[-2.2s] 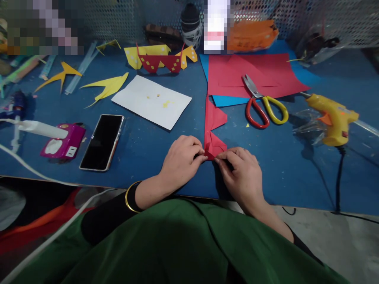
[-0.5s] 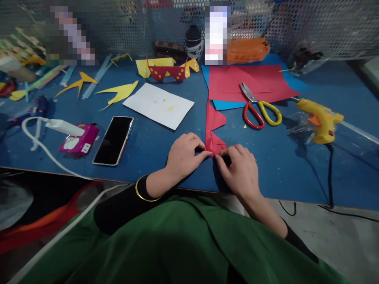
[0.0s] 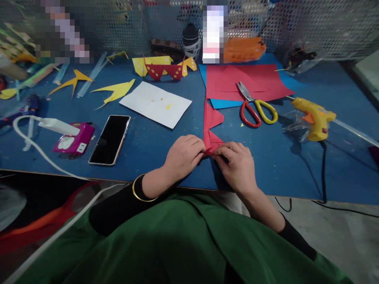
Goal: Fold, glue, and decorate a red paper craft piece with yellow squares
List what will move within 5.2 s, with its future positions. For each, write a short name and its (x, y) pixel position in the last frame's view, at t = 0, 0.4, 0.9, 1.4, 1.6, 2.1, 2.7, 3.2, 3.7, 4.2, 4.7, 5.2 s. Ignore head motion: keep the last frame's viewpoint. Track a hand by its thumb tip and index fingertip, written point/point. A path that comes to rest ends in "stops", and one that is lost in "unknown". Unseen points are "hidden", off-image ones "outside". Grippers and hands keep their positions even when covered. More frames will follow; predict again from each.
left hand: (204, 152)/(204, 154) (205, 150)/(203, 154) (205, 149)/(203, 153) (203, 149)/(202, 153) (204, 149)/(202, 152) (204, 149)/(200, 152) (205, 148)/(207, 150) (212, 169)/(209, 152) (207, 168)/(208, 151) (206, 168)/(207, 152) stops
right hand: (215, 153)/(213, 155) (216, 149)/(215, 154) (215, 149)/(217, 153) (214, 148)/(217, 153) (214, 148)/(217, 152) (214, 149)/(217, 152) (214, 148)/(217, 152) (226, 152)/(227, 150) (213, 168)/(207, 152) (214, 171)/(210, 154) (210, 172)/(204, 153) (210, 172)/(202, 154)

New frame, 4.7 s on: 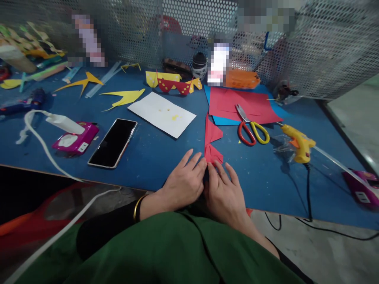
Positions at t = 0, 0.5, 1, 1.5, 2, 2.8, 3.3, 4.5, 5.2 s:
plain red paper glasses: (210, 142) (209, 142) (211, 141) (212, 139) (212, 139) (212, 139) (213, 141) (214, 150) (222, 150)
left hand: (204, 179)/(208, 164) (204, 179)/(207, 164) (205, 178)/(209, 162) (206, 177)/(208, 162) (205, 178)/(208, 162) (202, 177)/(209, 162) (207, 164)/(209, 155) (180, 149)/(189, 145) (207, 156)/(212, 147)
right hand: (210, 182)/(205, 164) (210, 182)/(204, 164) (208, 180)/(205, 162) (214, 179)/(215, 163) (209, 179)/(209, 163) (216, 181)/(214, 166) (229, 176)/(227, 167) (261, 127)/(239, 135) (239, 171)/(239, 164)

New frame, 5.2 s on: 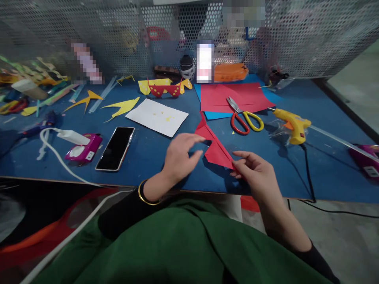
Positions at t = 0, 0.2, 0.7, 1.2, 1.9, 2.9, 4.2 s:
left hand: (200, 150)/(203, 141) (213, 165)/(213, 161) (209, 165)/(207, 168) (206, 167)/(205, 167) (207, 164)/(204, 165) (206, 162)/(205, 162) (199, 181)/(207, 165)
right hand: (230, 160)/(233, 154) (226, 163)/(229, 157) (221, 170)/(216, 167) (221, 171)/(217, 169) (217, 165)/(220, 167) (219, 165)/(221, 165) (220, 181)/(212, 163)

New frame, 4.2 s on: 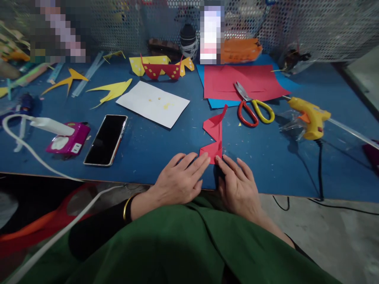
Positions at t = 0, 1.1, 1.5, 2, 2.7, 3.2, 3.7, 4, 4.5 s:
plain red paper glasses: (217, 140) (217, 139) (217, 140) (218, 140) (218, 141) (216, 143) (203, 123) (199, 110) (202, 117)
left hand: (201, 178)/(210, 161) (205, 178)/(212, 162) (205, 178)/(213, 163) (204, 178)/(212, 163) (201, 166)/(204, 158) (202, 163)/(204, 156) (196, 131)/(193, 134) (181, 104)/(182, 106) (165, 79)/(168, 74)
right hand: (223, 177)/(216, 160) (209, 171)/(218, 150) (216, 186)/(224, 159) (212, 173)/(221, 144) (218, 164)/(217, 165) (214, 165)/(213, 167) (229, 128)/(226, 113) (215, 109)/(205, 101) (216, 111)/(210, 104)

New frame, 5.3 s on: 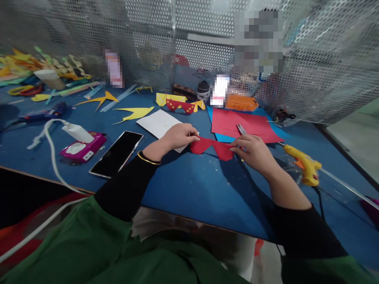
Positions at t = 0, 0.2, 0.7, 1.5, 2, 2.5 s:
left hand: (198, 138)/(197, 140) (200, 138)/(199, 140) (132, 81)/(157, 99) (172, 94)/(179, 113) (211, 133)/(214, 133) (217, 137)/(213, 138)
right hand: (231, 147)/(229, 148) (231, 145)/(230, 149) (245, 136)/(244, 130) (242, 135)/(243, 131) (238, 134)/(236, 128) (227, 143)/(221, 135)

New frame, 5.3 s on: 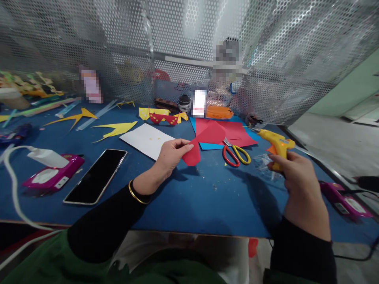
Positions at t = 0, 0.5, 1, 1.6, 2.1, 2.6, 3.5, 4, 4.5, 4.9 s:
plain red paper glasses: (197, 144) (198, 140) (195, 137) (192, 158) stops
yellow hot glue gun: (278, 142) (258, 149) (238, 117) (217, 135) (221, 142) (213, 153) stops
right hand: (267, 153)/(272, 155) (251, 161)/(248, 156) (234, 122)/(232, 124) (211, 145)/(212, 141) (217, 154)/(216, 145) (211, 164)/(210, 157) (210, 163)/(212, 161) (210, 163)/(213, 161) stops

